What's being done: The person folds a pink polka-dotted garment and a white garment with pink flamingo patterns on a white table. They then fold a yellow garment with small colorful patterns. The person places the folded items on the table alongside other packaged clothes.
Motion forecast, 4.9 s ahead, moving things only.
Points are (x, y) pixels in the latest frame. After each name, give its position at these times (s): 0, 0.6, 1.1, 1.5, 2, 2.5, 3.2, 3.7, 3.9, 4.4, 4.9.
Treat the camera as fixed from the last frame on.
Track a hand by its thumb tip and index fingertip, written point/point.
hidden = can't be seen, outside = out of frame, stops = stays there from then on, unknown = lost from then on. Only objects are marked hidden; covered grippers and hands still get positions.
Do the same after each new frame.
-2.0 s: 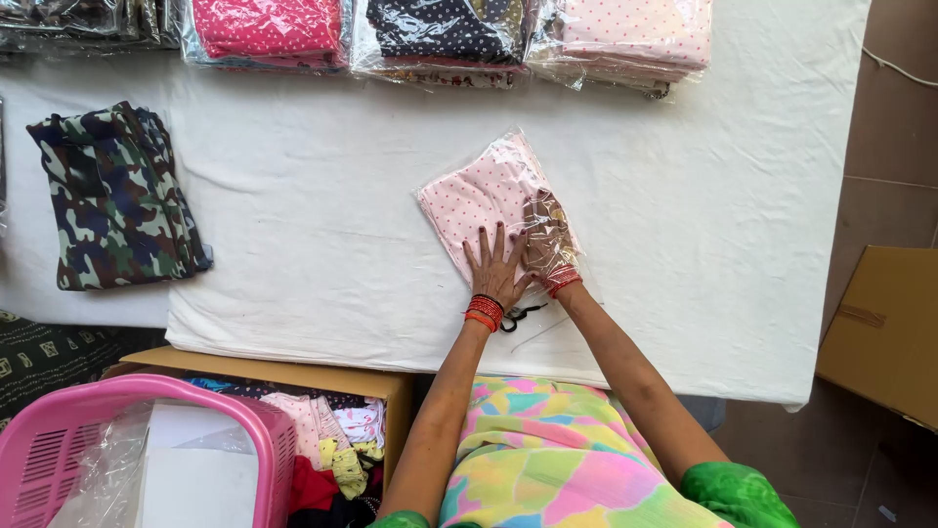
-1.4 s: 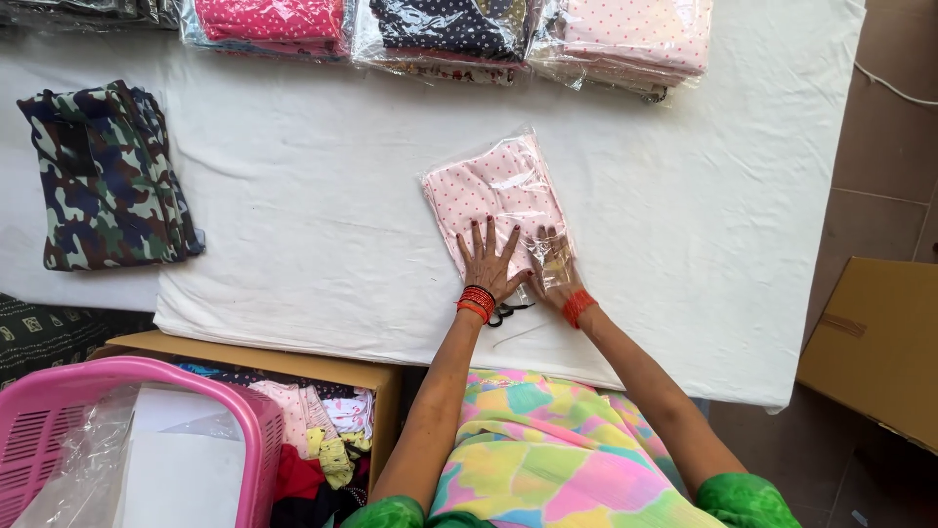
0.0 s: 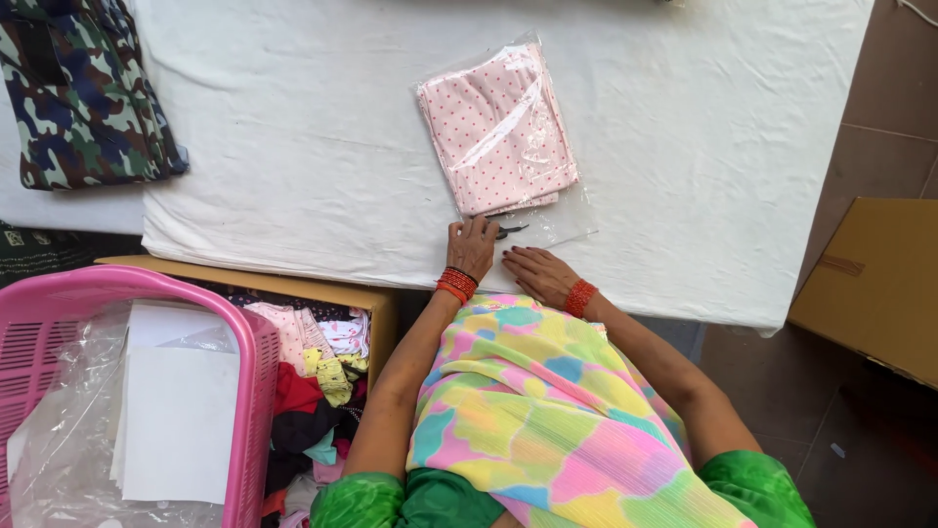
left hand: (488, 240)/(494, 227) (490, 244)/(498, 230) (493, 243)/(489, 226) (479, 248)/(466, 228) (486, 246)/(484, 211) (493, 216)/(505, 187) (491, 216)/(505, 193) (503, 267)/(515, 233) (476, 257)/(499, 241) (459, 225)/(484, 212) (469, 230)/(472, 218)
right hand: (516, 281)/(505, 259) (504, 266)/(493, 241) (513, 245)/(501, 223) (509, 244)/(497, 218) (491, 246)/(491, 216) (514, 251)/(502, 233) (504, 235)/(509, 223) (549, 227)/(545, 196) (595, 223)/(589, 191) (574, 203)/(555, 182) (574, 214)/(560, 197)

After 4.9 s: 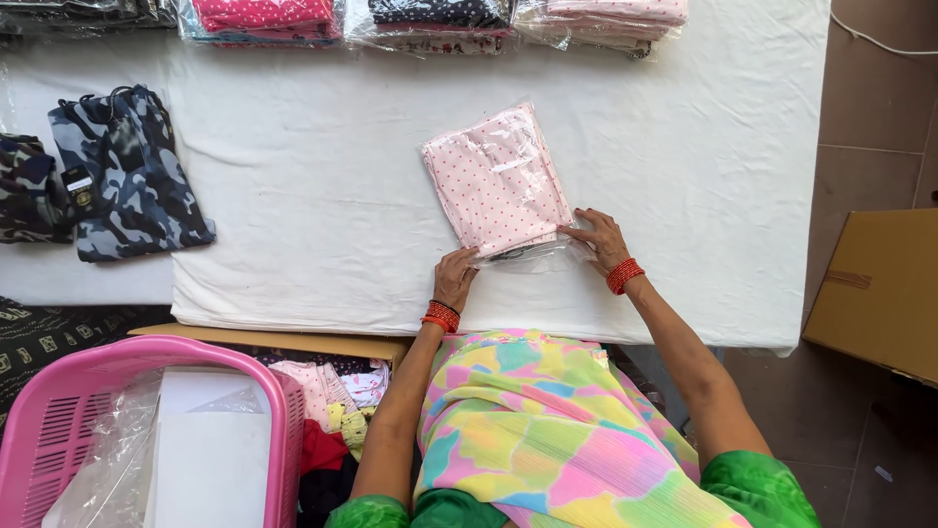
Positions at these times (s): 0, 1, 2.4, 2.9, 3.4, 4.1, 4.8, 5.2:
pink polka-dot garment in clear plastic bag: (497, 182) (497, 191) (500, 216) (506, 188) (484, 229) (612, 42) outside outside
left hand: (476, 269)/(477, 258) (476, 265)/(472, 261) (433, 198)/(427, 191) (435, 210)/(446, 208) (460, 248)/(460, 244) (550, 24)/(550, 31) outside outside
right hand: (573, 245)/(557, 230) (563, 235)/(568, 237) (565, 218)/(571, 208) (504, 248)/(503, 243) (484, 312)/(478, 294) (690, 49)/(677, 61) outside outside

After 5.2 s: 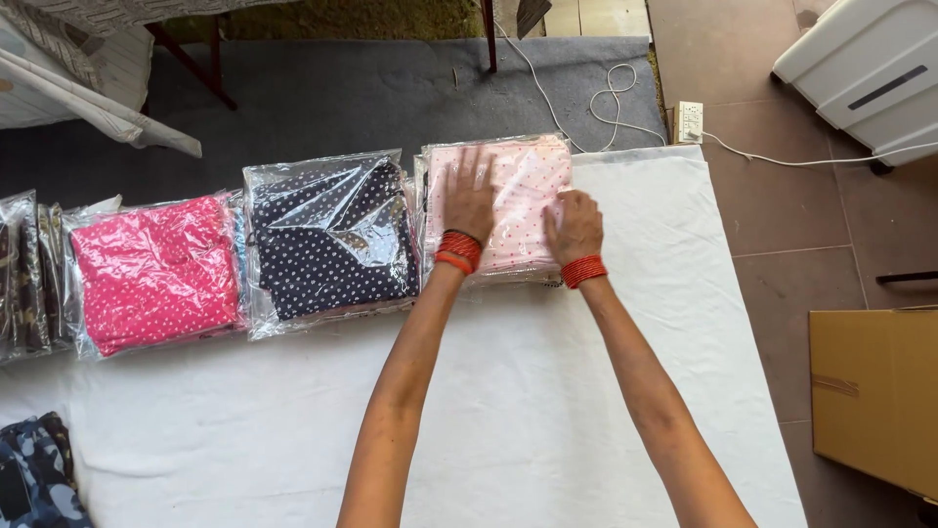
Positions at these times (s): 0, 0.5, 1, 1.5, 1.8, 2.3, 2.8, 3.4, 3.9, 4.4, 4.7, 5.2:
pink polka-dot garment in clear plastic bag: (498, 205) (478, 219) (477, 214) (476, 211) (479, 209) (480, 207) (474, 224) (481, 234) (474, 184) (486, 232) (486, 228) (515, 202)
left hand: (491, 185)/(491, 152) (537, 191)/(545, 177) (531, 179)/(540, 157) (522, 143)/(516, 145) (520, 144)/(515, 143) (484, 173)/(461, 137) (433, 203)/(407, 179) (439, 230)/(397, 205) (409, 203)/(395, 183) (422, 264)/(435, 258) (411, 259)/(441, 240) (419, 185)/(427, 185)
right hand: (555, 205)/(568, 191) (529, 247)/(533, 219) (529, 261)/(531, 230) (543, 235)/(565, 234) (542, 242)/(554, 248) (531, 198)/(561, 161) (518, 206)/(541, 177) (533, 207)/(549, 211) (557, 166)/(553, 142) (565, 247)/(549, 242) (566, 246)/(549, 228) (602, 172)/(588, 169)

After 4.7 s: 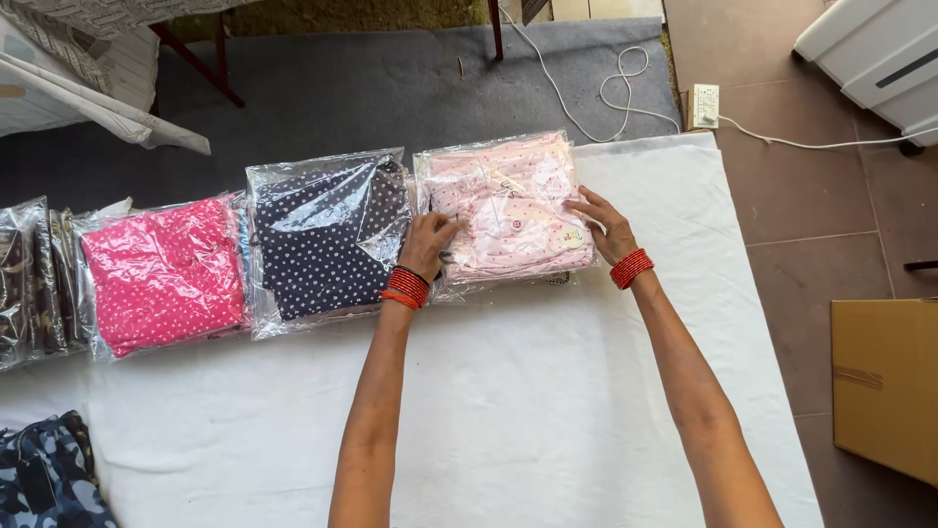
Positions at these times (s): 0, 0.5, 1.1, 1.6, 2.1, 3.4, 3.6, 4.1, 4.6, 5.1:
pink polka-dot garment in clear plastic bag: (503, 208) (533, 179) (512, 203) (516, 194) (486, 157) stops
left hand: (427, 241)/(457, 220) (435, 163)/(443, 164) (443, 186)/(410, 160) (493, 196)/(467, 159) (326, 396)/(293, 374) outside outside outside outside outside
right hand: (586, 226)/(568, 208) (625, 147)/(609, 144) (576, 182)/(596, 148) (552, 185)/(574, 150) (556, 334)/(567, 302) (515, 434)/(517, 405) (512, 442)/(515, 412) (504, 451)/(506, 425) (505, 450)/(507, 422) (484, 435)/(478, 425)

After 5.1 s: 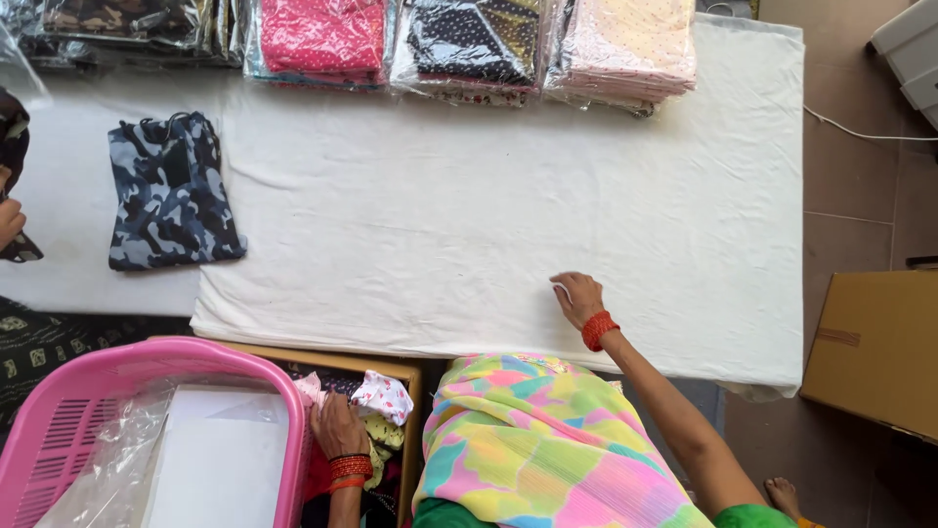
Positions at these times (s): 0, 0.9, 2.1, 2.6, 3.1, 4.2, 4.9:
white flamingo-print pants: (383, 395) (363, 401) (439, 252) (525, 231) (551, 225) (504, 246) (498, 244)
yellow patterned garment: (381, 440) (381, 440) (381, 440) (381, 440) (381, 440) (285, 355) (308, 310)
pink plastic basket: (154, 443) (149, 421) (137, 463) (145, 451) (155, 446) (121, 449) (121, 449)
left hand: (351, 404)/(347, 403) (341, 410)/(334, 377) (268, 457)/(232, 389) (283, 441)/(253, 383) (298, 415)/(261, 367) (300, 318)/(275, 294) (434, 321)/(431, 311)
right hand: (557, 287)/(553, 279) (351, 403)/(355, 394) (591, 156)/(574, 151) unknown

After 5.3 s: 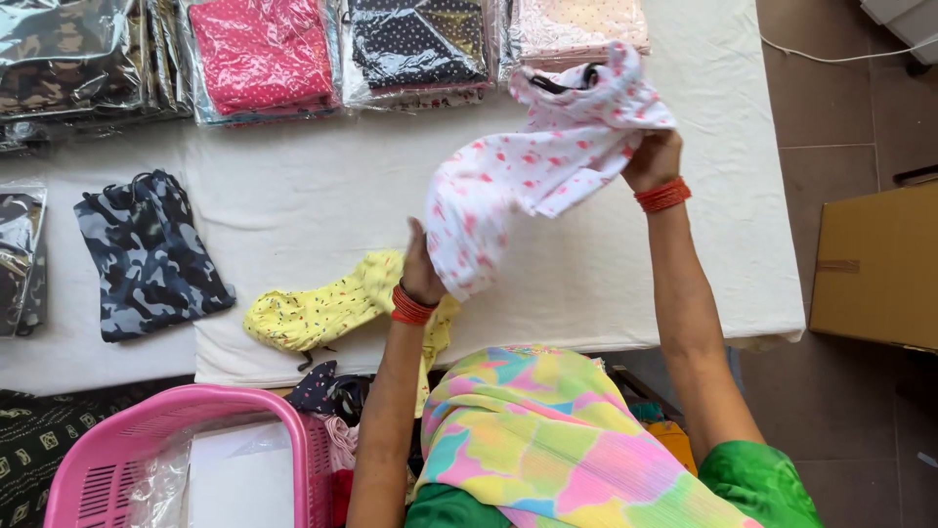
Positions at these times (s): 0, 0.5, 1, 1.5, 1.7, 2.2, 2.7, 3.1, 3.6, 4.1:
white flamingo-print pants: (535, 161) (723, 74) (602, 174) (570, 211) (566, 209) (555, 213) (590, 220) (571, 227) (555, 229) (541, 308)
yellow patterned garment: (359, 301) (356, 312) (355, 343) (323, 331) (337, 349) stops
left hand: (444, 251)/(439, 233) (356, 314)/(356, 315) (442, 313)/(432, 271) (357, 292)/(357, 284) (460, 291)/(451, 246) (501, 221)/(501, 192) (478, 246)/(501, 178) (451, 216)/(474, 167) (431, 189)/(423, 191) (479, 312)/(463, 249)
right hand: (652, 113)/(632, 99) (903, 84)/(895, 73) (659, 169)/(637, 166) (557, 255)/(551, 245) (522, 258)/(514, 221) (538, 225)/(539, 203) (664, 147)/(675, 127) (691, 127)/(703, 115) (658, 156)/(664, 142) (662, 316)/(638, 311)

